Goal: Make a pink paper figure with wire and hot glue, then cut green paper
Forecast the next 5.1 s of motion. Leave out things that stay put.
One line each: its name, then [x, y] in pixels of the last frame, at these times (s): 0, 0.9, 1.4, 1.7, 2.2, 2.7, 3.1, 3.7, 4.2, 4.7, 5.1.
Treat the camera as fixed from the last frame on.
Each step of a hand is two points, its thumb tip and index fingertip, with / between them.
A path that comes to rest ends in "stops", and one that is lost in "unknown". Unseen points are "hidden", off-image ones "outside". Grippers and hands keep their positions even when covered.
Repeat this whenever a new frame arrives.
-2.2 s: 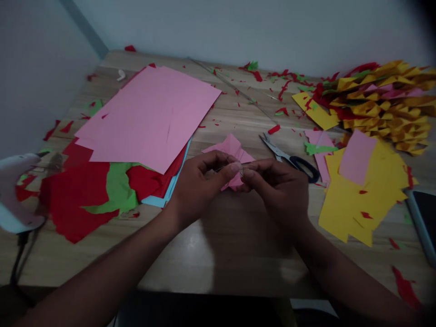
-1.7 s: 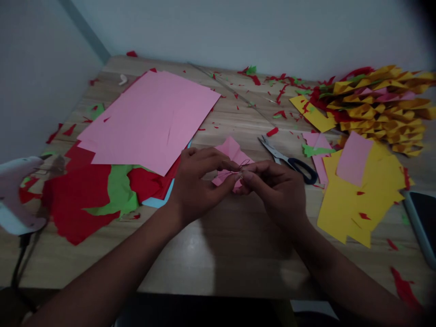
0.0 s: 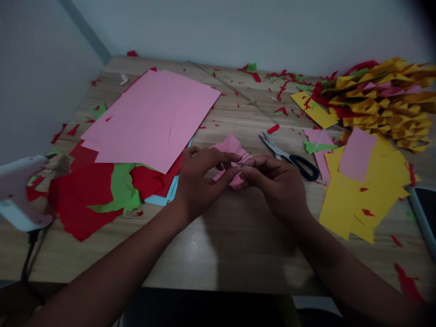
folded pink paper figure: [232, 159] [236, 162] [234, 163] [237, 164] [238, 168] [232, 162] [234, 163] [235, 162] [235, 163] [237, 161] [236, 159]
left hand: [237, 167]/[238, 161] [232, 169]/[231, 170] [228, 175]/[227, 175] [228, 172]/[226, 173] [236, 157]/[239, 148] [236, 161]/[233, 161] [233, 161]/[235, 165] [236, 169]/[234, 168] [232, 170]/[235, 174] [230, 167]/[233, 169] [234, 163]/[232, 164]
right hand: [240, 171]/[242, 169] [241, 171]/[240, 174] [234, 177]/[238, 185] [236, 177]/[240, 184] [249, 163]/[247, 171] [242, 165]/[241, 171] [243, 167]/[244, 175] [239, 169]/[239, 176] [239, 175]/[241, 181] [239, 172]/[241, 181] [238, 168]/[240, 178]

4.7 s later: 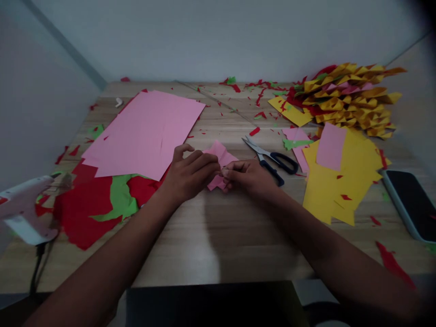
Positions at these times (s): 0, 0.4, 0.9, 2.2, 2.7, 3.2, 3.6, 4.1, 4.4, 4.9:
left hand: [216, 169]/[218, 171] [219, 165]/[217, 166] [204, 147]/[200, 152] [213, 166]/[217, 168] [214, 170]/[217, 172] [214, 172]/[214, 174] [217, 171]/[215, 170] [211, 171]/[214, 173] [210, 177]/[215, 180] [207, 178]/[208, 179]
right hand: [220, 172]/[225, 180] [221, 169]/[224, 177] [223, 164]/[227, 172] [221, 170]/[224, 177] [219, 173]/[223, 182] [220, 172]/[223, 181] [220, 172]/[226, 180] [219, 175]/[222, 180] [218, 182]/[224, 189] [214, 180]/[219, 185]

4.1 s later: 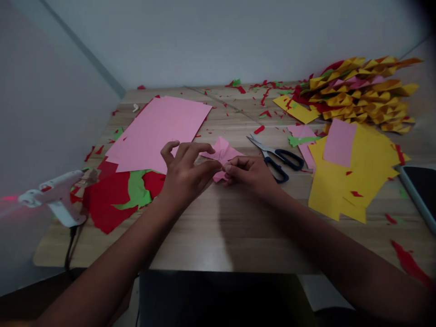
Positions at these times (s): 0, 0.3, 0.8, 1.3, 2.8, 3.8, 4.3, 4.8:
folded pink paper figure: [222, 157] [223, 156] [220, 157] [221, 157] [220, 157] [217, 150] [219, 154] [218, 156]
short thin wire: [223, 166] hidden hidden hidden hidden hidden [225, 160] [227, 158]
left hand: [216, 166]/[218, 167] [215, 170]/[219, 173] [212, 172]/[213, 173] [214, 176]/[213, 175] [216, 133]/[206, 133] [230, 159]/[227, 160] [228, 157]/[222, 156] [226, 155]/[226, 153]
right hand: [222, 167]/[225, 173] [221, 174]/[228, 181] [218, 172]/[222, 178] [217, 175]/[222, 181] [226, 159]/[232, 164] [227, 162]/[232, 169] [224, 164]/[226, 169] [229, 161]/[235, 170]

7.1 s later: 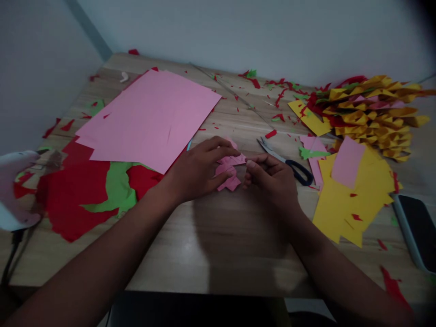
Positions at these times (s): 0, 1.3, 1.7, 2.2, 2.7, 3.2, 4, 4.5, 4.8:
short thin wire: [243, 163] hidden [233, 167] [236, 163] [240, 165] [239, 164] [242, 171] stops
left hand: [231, 171]/[240, 157] [233, 181]/[227, 180] [226, 171]/[233, 157] [235, 164]/[229, 166] [240, 170]/[237, 168] [242, 171]/[235, 172] [244, 175]/[240, 171] [244, 177]/[241, 169] [242, 171]/[241, 158]
right hand: [245, 163]/[247, 164] [235, 181]/[232, 188] [236, 171]/[233, 171] [242, 168]/[241, 156] [244, 163]/[243, 172] [244, 165]/[244, 171] [246, 167]/[244, 173] [248, 173]/[248, 179] [247, 171]/[249, 177]

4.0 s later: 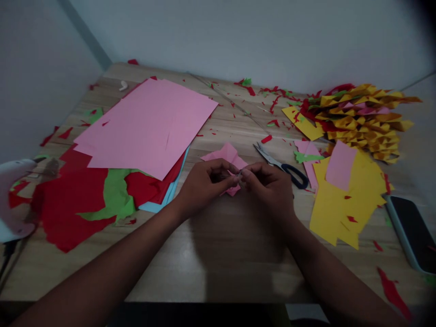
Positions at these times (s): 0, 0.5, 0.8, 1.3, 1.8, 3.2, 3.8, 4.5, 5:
folded pink paper figure: [230, 165] [230, 166] [231, 167] [229, 166] [229, 168] [229, 174] stops
short thin wire: [239, 175] [241, 177] [241, 174] [234, 180] [234, 182] [236, 176] [238, 164] [236, 174] [237, 174]
left hand: [242, 180]/[238, 175] [242, 182]/[238, 174] [239, 176]/[239, 163] [236, 183]/[230, 188] [232, 186]/[229, 188] [237, 177]/[234, 178] [240, 175]/[233, 176] [240, 176]/[233, 183] [239, 179]/[233, 183]
right hand: [243, 172]/[242, 177] [245, 178]/[245, 183] [245, 176]/[246, 182] [236, 190]/[238, 192] [237, 191]/[239, 194] [238, 178]/[242, 180] [243, 173]/[248, 176] [241, 178]/[235, 178] [240, 177]/[240, 178]

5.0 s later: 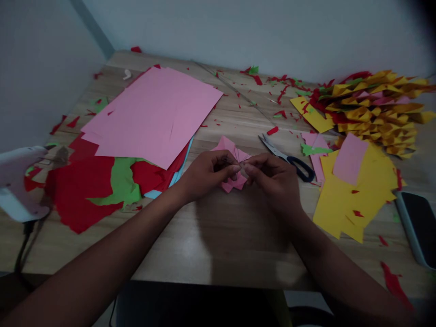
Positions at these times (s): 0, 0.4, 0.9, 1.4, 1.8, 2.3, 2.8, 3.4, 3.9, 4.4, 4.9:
left hand: [243, 169]/[237, 174] [246, 172]/[237, 178] [243, 162]/[236, 170] [247, 175]/[242, 169] [246, 174]/[244, 173] [244, 172]/[238, 172] [248, 178]/[244, 163] [242, 162]/[238, 171] [243, 165]/[240, 158] [241, 159]/[236, 156] [245, 168]/[239, 171]
right hand: [244, 168]/[244, 169] [241, 168]/[246, 174] [244, 167]/[250, 173] [244, 166]/[245, 173] [244, 166]/[250, 179] [250, 160]/[252, 166] [247, 164]/[251, 173] [242, 168]/[248, 176] [250, 161]/[255, 170] [241, 168]/[246, 176] [248, 161]/[252, 169]

